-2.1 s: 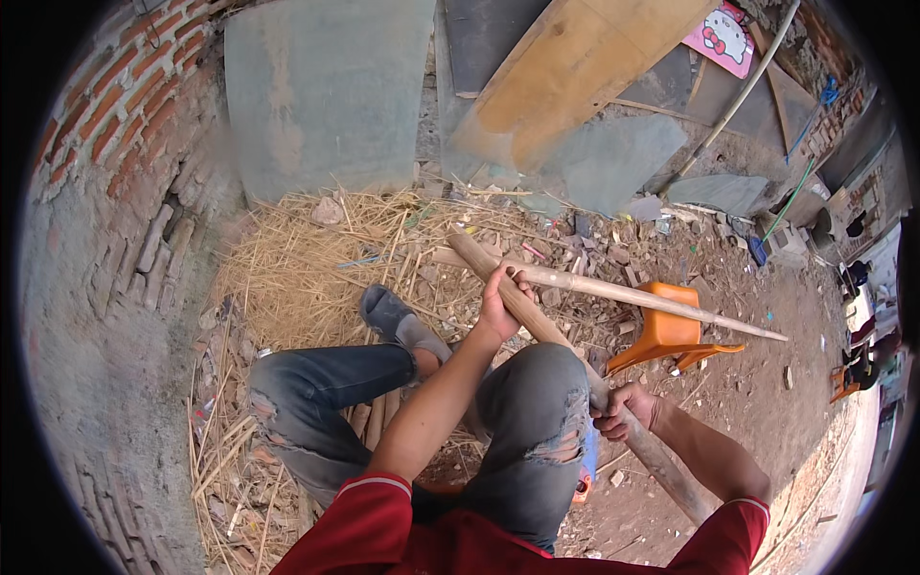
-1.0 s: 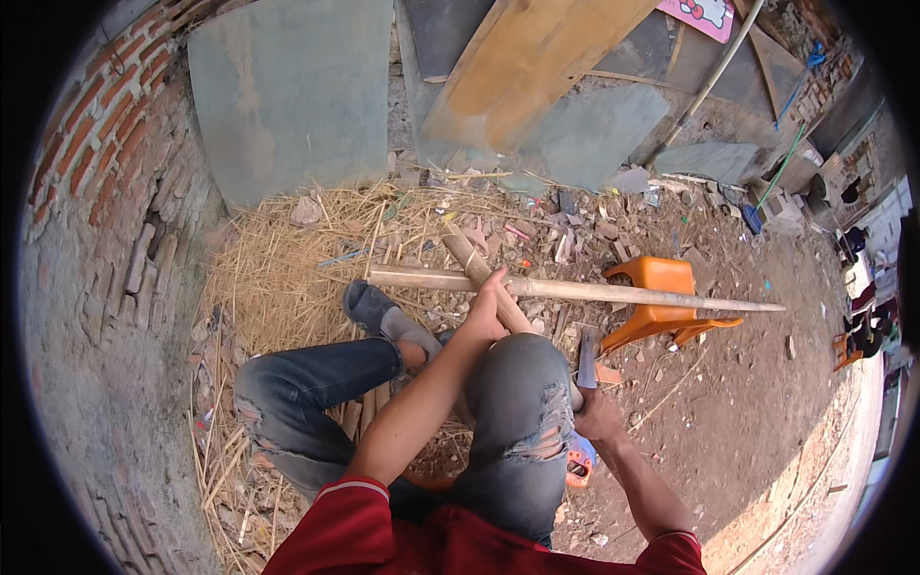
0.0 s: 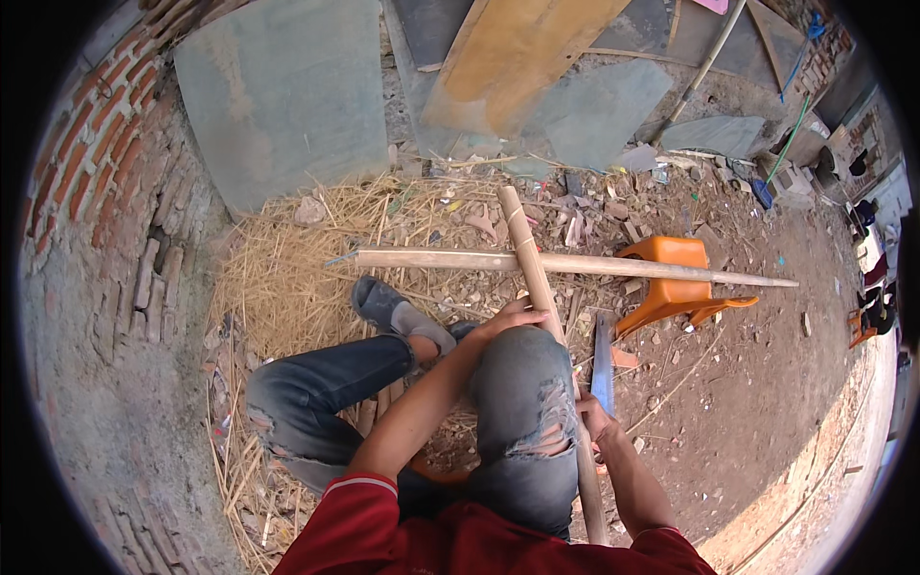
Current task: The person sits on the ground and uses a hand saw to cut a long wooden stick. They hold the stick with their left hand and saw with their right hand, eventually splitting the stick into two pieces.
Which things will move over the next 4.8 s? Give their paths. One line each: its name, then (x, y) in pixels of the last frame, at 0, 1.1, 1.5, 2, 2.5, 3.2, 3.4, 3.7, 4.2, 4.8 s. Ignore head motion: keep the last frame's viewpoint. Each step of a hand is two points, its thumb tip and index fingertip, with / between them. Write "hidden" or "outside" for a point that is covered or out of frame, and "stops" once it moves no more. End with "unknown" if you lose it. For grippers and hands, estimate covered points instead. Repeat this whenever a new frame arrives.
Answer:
short bamboo piece: (555, 331) (584, 365) (795, 449) (664, 298) (556, 276) (544, 319) (545, 335) (654, 272) (783, 238) (705, 83)
long bamboo pole: (575, 264) (575, 264) (581, 280) (563, 301) stops
thin bamboo sliver: hidden hidden hidden hidden hidden (395, 371) (261, 427) (271, 363) hidden hidden
left hand: (548, 313)/(551, 307) (555, 312)/(548, 279) (411, 294)/(410, 275) (479, 236)/(480, 193) (270, 191)/(331, 138) (274, 160)/(281, 157) (318, 177)/(320, 179) (397, 275)/(395, 274) (160, 498)/(159, 482) (198, 478)/(189, 469)
right hand: (564, 407)/(553, 400) (580, 408)/(580, 394) (789, 440)/(794, 431) (692, 380)/(703, 363) (635, 408)/(629, 384) (585, 437)/(585, 402) (560, 439)/(560, 406) (640, 244)/(637, 254) (833, 176)/(819, 180) (797, 16)/(762, 1)

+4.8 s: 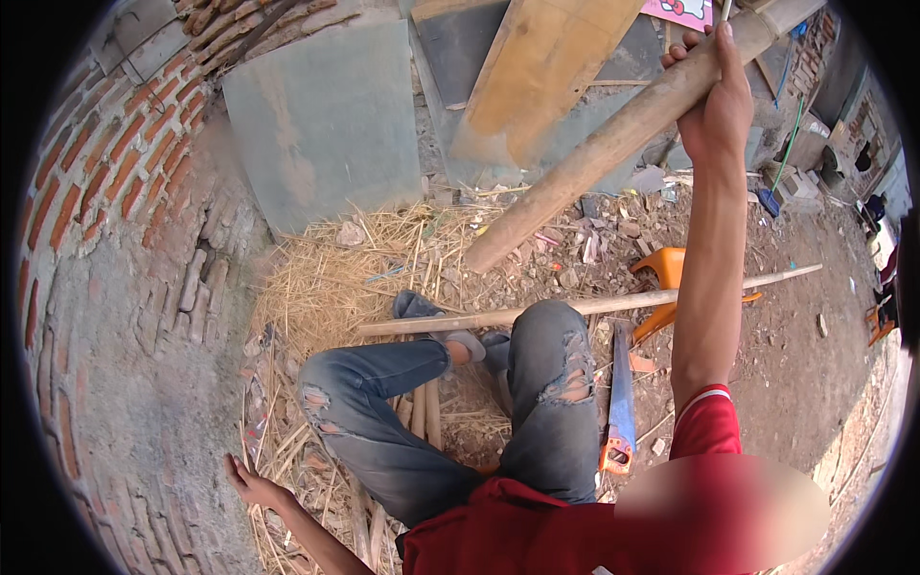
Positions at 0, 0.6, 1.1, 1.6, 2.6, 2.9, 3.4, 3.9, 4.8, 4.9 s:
short bamboo piece: (661, 103) (555, 236) (491, 320) (495, 328) (515, 317) (510, 312) (507, 314) (508, 311) (370, 257) (350, 253)
hand saw with orange handle: (621, 405) (621, 405) hidden hidden (618, 409) (650, 404) (683, 338) (668, 340) (666, 316) (666, 321)
left hand: (233, 462)/(224, 454) (457, 280)/(458, 232) (441, 337)/(446, 311) (445, 342)/(450, 315) (435, 335)/(439, 309) (432, 334)/(436, 308) (428, 338)/(433, 311) (429, 329)/(436, 303) (318, 321)/(308, 293) (302, 324)/(291, 296)
right hand: (723, 31)/(699, 27) (604, 235)/(591, 236) (609, 464)/(616, 461) (603, 458)/(618, 448) (597, 474)/(607, 457) (651, 461)/(652, 460) (698, 386)/(692, 386) (682, 374)/(677, 378) (684, 350)/(681, 352) (683, 360)/(680, 362)

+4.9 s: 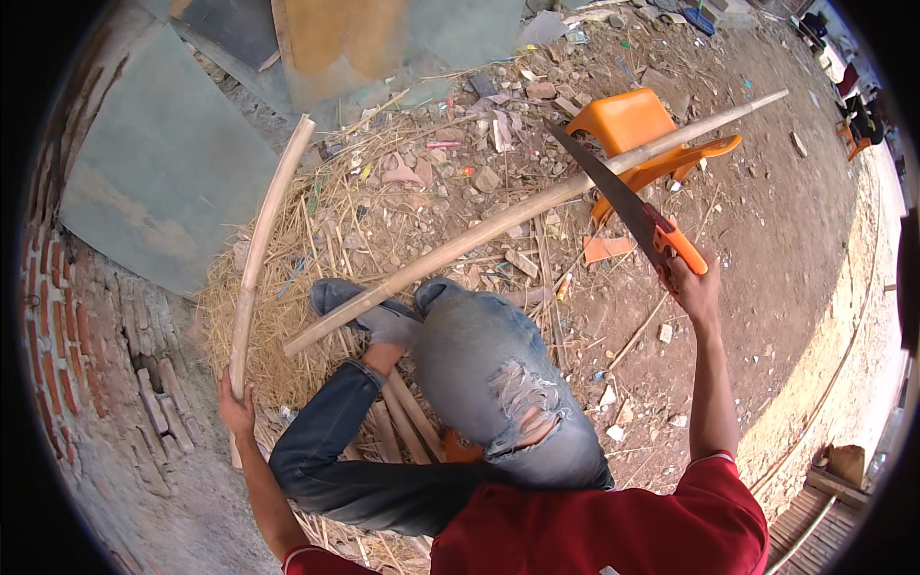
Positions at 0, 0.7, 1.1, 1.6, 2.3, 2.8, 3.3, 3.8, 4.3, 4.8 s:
short bamboo piece: (249, 285) (280, 391) hidden hidden hidden hidden hidden hidden hidden hidden
hand saw with orange handle: (635, 216) (661, 224) (658, 223) (658, 234) (580, 257) (575, 265) (581, 270) (568, 280) (564, 272) (566, 270)
left hand: (249, 384)/(224, 366) (362, 523)/(342, 523) (379, 538)/(349, 543) (438, 216)/(419, 183) (414, 286)/(402, 265) (437, 274)/(424, 249) (455, 282)/(439, 259) (479, 261)/(460, 245) (478, 266)/(460, 251) (474, 266)/(460, 256)
right hand: (673, 256)/(669, 258) (694, 289)/(690, 287) (687, 289)/(681, 288) (675, 311)/(668, 307) (610, 339)/(608, 337) (600, 347)/(601, 345) (604, 346)/(607, 345) (597, 354)/(603, 359) (591, 354)/(599, 340) (595, 336)/(597, 335)

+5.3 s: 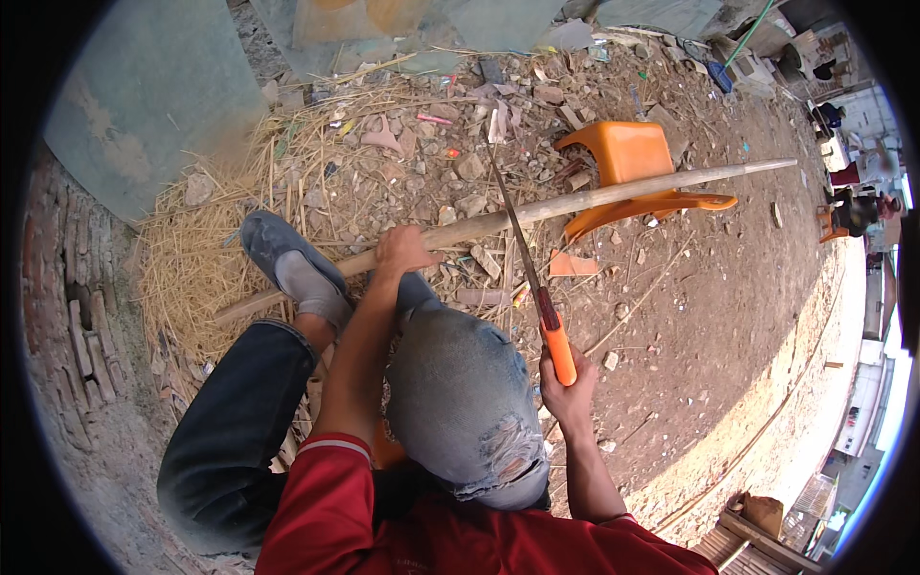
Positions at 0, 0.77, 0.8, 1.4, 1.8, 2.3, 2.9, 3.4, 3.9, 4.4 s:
hand saw with orange handle: (533, 279) (521, 234) (523, 231) (562, 242) (538, 262) (537, 274) (539, 283) (540, 297) (533, 285) (534, 285)
left hand: (435, 256)/(419, 240) (427, 252)/(420, 238) (427, 252)/(419, 238) (442, 250)/(429, 227) (445, 246)/(438, 232) (440, 247)/(437, 232) (392, 193)/(373, 172) (260, 227)/(238, 218) (245, 223)/(224, 199) (430, 252)/(417, 218)
right hand: (548, 353)/(548, 359) (535, 295)/(539, 307) (538, 289)/(541, 300) (570, 320)/(568, 326) (556, 336)/(554, 338) (553, 345)/(552, 350) (551, 364)/(552, 374) stops

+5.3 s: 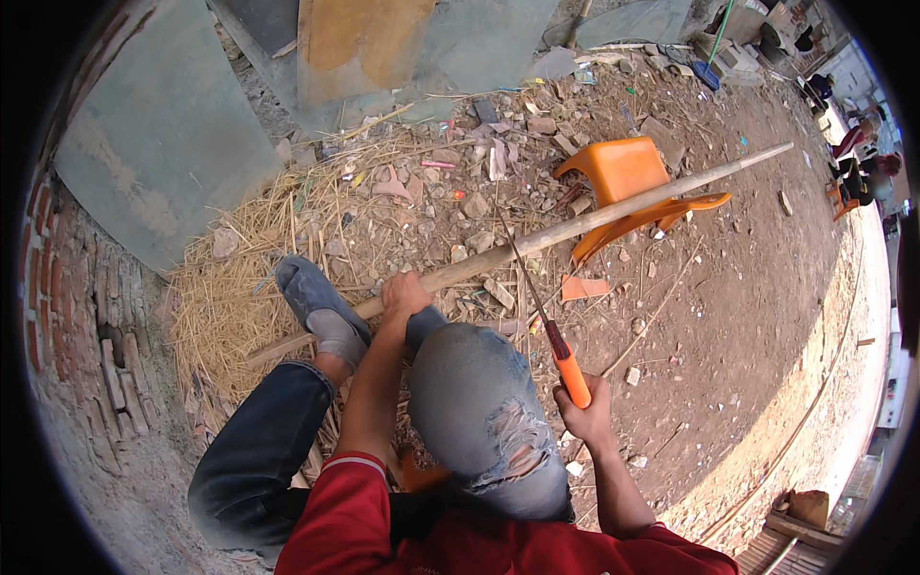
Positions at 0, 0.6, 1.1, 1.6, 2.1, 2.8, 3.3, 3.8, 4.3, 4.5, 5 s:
hand saw with orange handle: (542, 312) (522, 259) (541, 269) (523, 268) (536, 292) (514, 242) (542, 325) (535, 284) (525, 310) (522, 252) (517, 244)
left hand: (431, 297)/(417, 285) (455, 289)/(437, 270) (469, 284)/(449, 275) (461, 283)/(449, 276) (455, 283)/(446, 275) (457, 283)/(447, 275) (455, 286)/(446, 277) stops
right hand: (559, 392)/(568, 401) (542, 323)/(549, 330) (555, 342)/(560, 349) (536, 332)/(542, 339) (544, 370)/(550, 378) (528, 315)/(536, 322) (551, 402)/(558, 409) (552, 359)/(558, 367) (545, 379)/(550, 386) (539, 331)/(545, 340) (535, 324)/(543, 333)

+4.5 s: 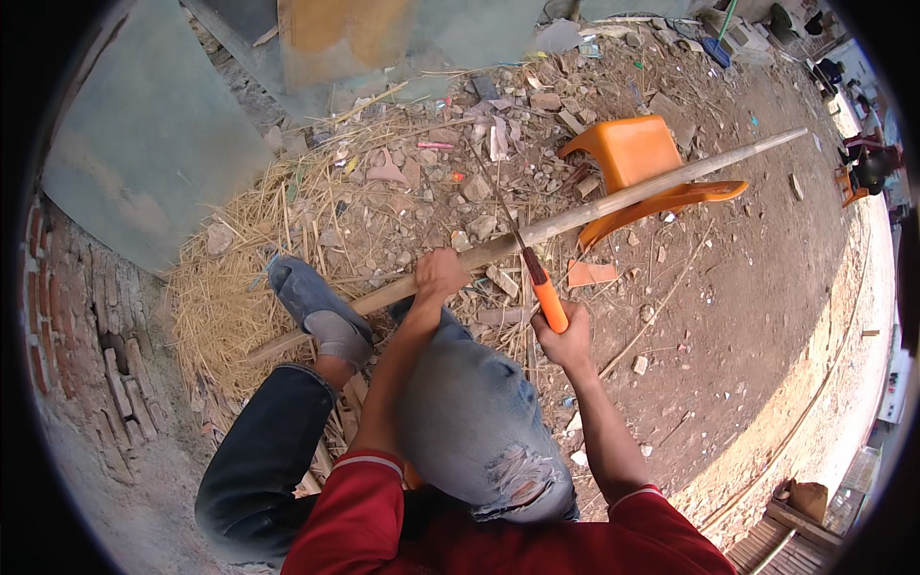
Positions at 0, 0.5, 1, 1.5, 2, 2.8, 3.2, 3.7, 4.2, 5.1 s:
long bamboo pole: (528, 236) (525, 234) (525, 237) (524, 237) (529, 234) (527, 238) (519, 232) (529, 216) (517, 235) (516, 232)
hand saw with orange handle: (520, 241) (516, 233) (518, 244) (528, 262) (534, 279) (544, 305) (557, 380) (591, 357) (647, 312) (562, 23)
right hand: (540, 327)/(547, 335) (536, 318)/(545, 328) (538, 326)/(548, 336) (553, 347)/(559, 352) (551, 364)/(556, 369) (557, 385)/(565, 395) (570, 474)/(573, 476) (620, 444)/(622, 433) (739, 355)/(716, 308) (568, 103)/(580, 107)

